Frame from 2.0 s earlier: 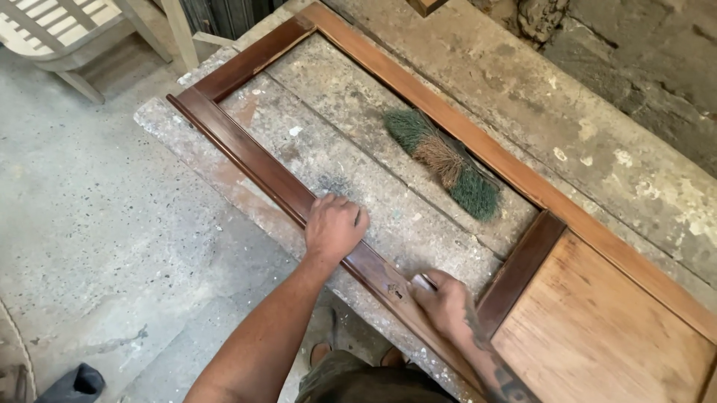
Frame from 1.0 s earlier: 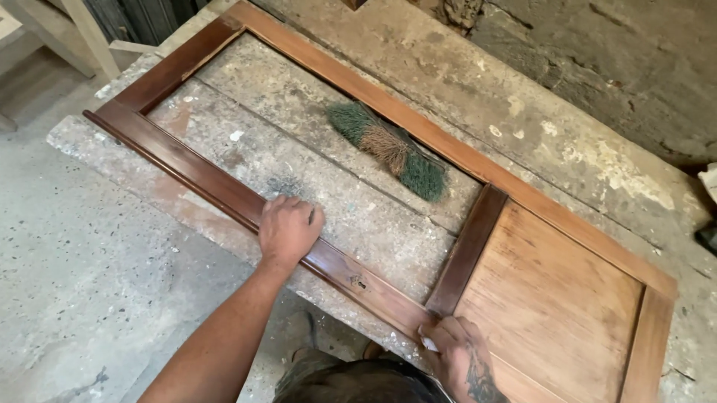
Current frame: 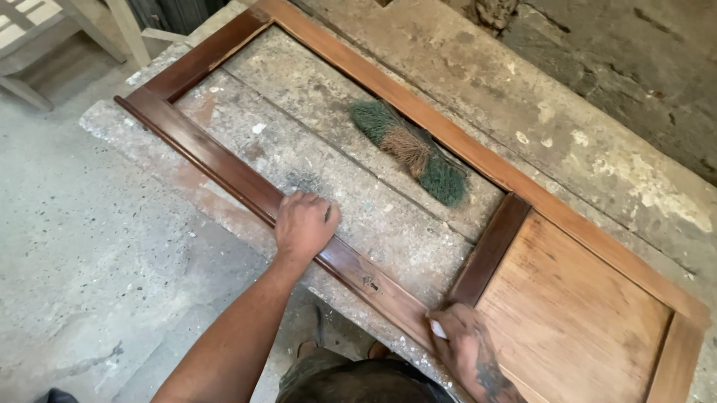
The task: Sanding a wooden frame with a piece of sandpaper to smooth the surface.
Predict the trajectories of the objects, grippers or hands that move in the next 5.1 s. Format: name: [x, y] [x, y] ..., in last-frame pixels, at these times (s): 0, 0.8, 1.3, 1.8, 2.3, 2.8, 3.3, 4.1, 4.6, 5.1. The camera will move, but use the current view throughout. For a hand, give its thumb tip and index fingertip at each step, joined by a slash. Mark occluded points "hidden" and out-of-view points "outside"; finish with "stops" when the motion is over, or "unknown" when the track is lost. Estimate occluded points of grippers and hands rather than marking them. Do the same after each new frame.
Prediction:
small folded piece of sandpaper: [438, 329] [413, 307] [411, 311] [409, 304] [447, 337] [509, 393] [432, 340] [377, 290] [403, 317] [429, 334]
left hand: [330, 205]/[322, 217] [333, 205]/[322, 222] [332, 206]/[322, 219] [332, 205]/[323, 217] [331, 204]/[322, 218] [442, 358]/[441, 333] [336, 221]/[332, 217] [337, 230]/[331, 232] stops
right hand: [430, 326]/[429, 316] [405, 303]/[405, 300] [403, 298]/[402, 291] [396, 301]/[395, 289] [436, 332]/[438, 313] [494, 379]/[498, 365] [437, 354]/[437, 313] [397, 308]/[378, 271] [392, 327]/[400, 287] [418, 341]/[424, 311]

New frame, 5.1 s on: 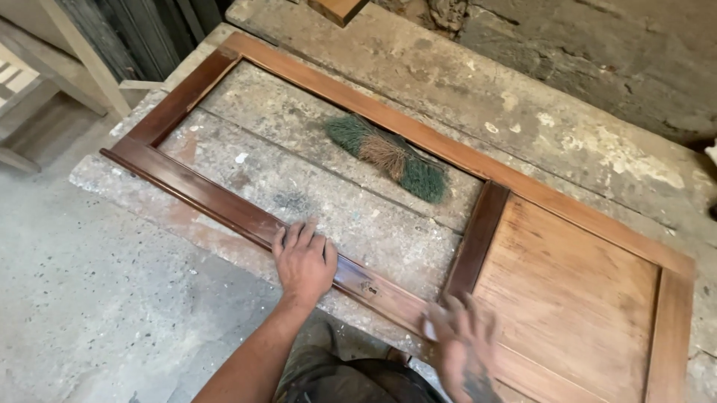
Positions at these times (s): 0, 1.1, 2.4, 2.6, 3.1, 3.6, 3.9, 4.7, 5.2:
small folded piece of sandpaper: [430, 329] outside outside [523, 345] [487, 300] [509, 221] [480, 327] [486, 308] [514, 220]
left hand: [327, 243]/[323, 245] [432, 379]/[435, 352] [463, 389]/[458, 377] [422, 326]/[421, 317] [386, 273]/[379, 254] [387, 275]/[378, 248] [386, 278]/[378, 253] [388, 275]/[381, 249] [381, 273]/[377, 249]
right hand: [422, 338]/[422, 308] outside outside [510, 351]/[506, 332] [483, 297]/[478, 323] [505, 225]/[504, 244] [471, 327]/[479, 323] [481, 308]/[480, 329] [505, 219]/[505, 223]

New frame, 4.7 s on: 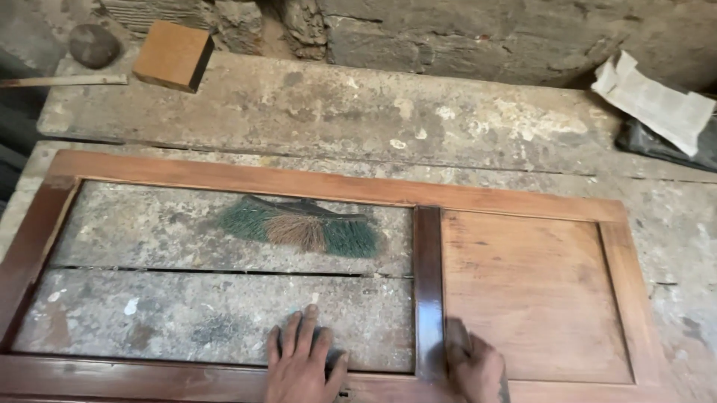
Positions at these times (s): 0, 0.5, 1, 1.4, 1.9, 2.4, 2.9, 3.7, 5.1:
small folded piece of sandpaper: [457, 335] [450, 231] [447, 241] [459, 218] [454, 210] [463, 209] [450, 203] [456, 207] [454, 371]
left hand: [346, 359]/[329, 332] [340, 356]/[324, 333] [341, 349]/[324, 333] [336, 348]/[323, 334] [335, 352]/[322, 340] [337, 350]/[323, 339] [337, 345]/[322, 339] [341, 348]/[326, 340] [307, 348]/[303, 347]
right hand: [453, 339]/[459, 359] [441, 234]/[443, 237] [440, 242]/[444, 254] [449, 215]/[453, 229] [454, 204]/[449, 226] [457, 209]/[460, 223] [465, 207]/[459, 209] [444, 208]/[447, 221] [448, 382]/[444, 367]

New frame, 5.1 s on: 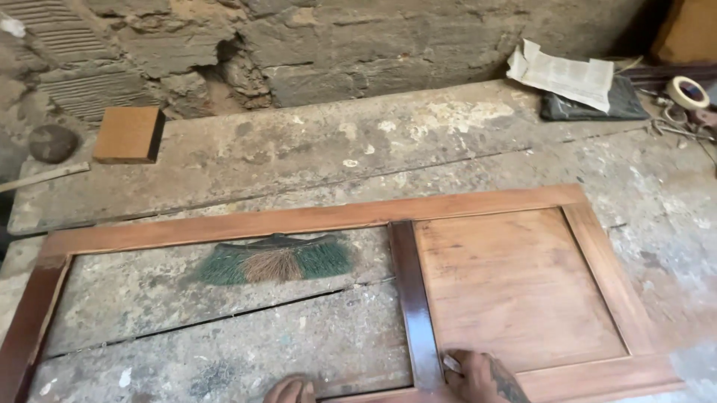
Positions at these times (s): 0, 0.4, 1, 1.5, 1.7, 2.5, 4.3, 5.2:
small folded piece of sandpaper: [451, 363] [427, 384] [489, 365] [487, 373] [466, 368] [432, 241] [438, 270] [466, 402]
left hand: [307, 380]/[304, 381] [414, 379]/outside [470, 361]/[473, 369] [472, 373]/[467, 399] [447, 364]/[446, 382] [412, 385]/[398, 393] [415, 386]/[398, 391] outside
right hand: [448, 374]/[442, 361] [449, 402]/[440, 371] [509, 365]/[480, 321] [481, 387]/[466, 376] [452, 362]/[447, 362] [424, 232]/[423, 235] [432, 270]/[429, 274] [480, 389]/[464, 377]

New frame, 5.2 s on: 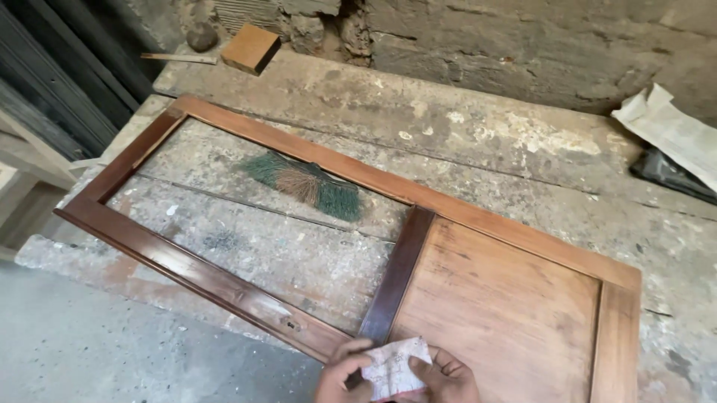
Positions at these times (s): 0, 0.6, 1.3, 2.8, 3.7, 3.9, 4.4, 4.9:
small folded piece of sandpaper: [395, 367] outside [361, 351] [389, 275] [400, 247] [390, 272] [376, 298] [355, 348]
left hand: [371, 380]/[373, 361] outside [396, 353]/[393, 332] [421, 289]/[430, 261] [424, 272]/[437, 246] [418, 289]/[426, 274] [406, 317]/[413, 301] [367, 348]/[351, 332]
right hand: [412, 361]/[405, 348] [420, 401]/outside [504, 251]/[511, 230] [505, 262]/[514, 236] stops

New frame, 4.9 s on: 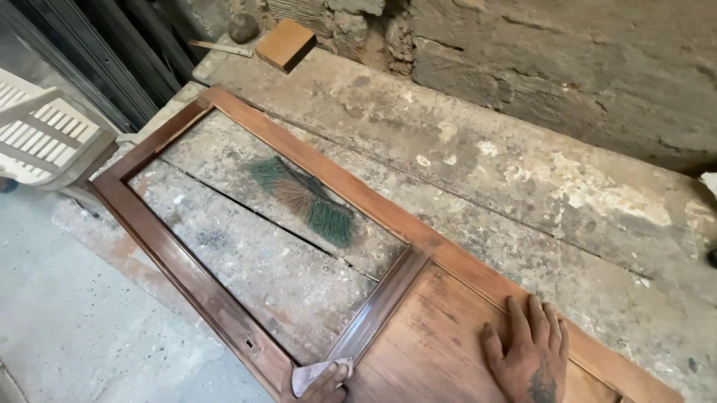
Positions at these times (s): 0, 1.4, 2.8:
small folded piece of sandpaper: [317, 375] [379, 270] [352, 309]
left hand: [328, 378]/[318, 356] [385, 306]/[416, 281] [362, 346]/[391, 321]

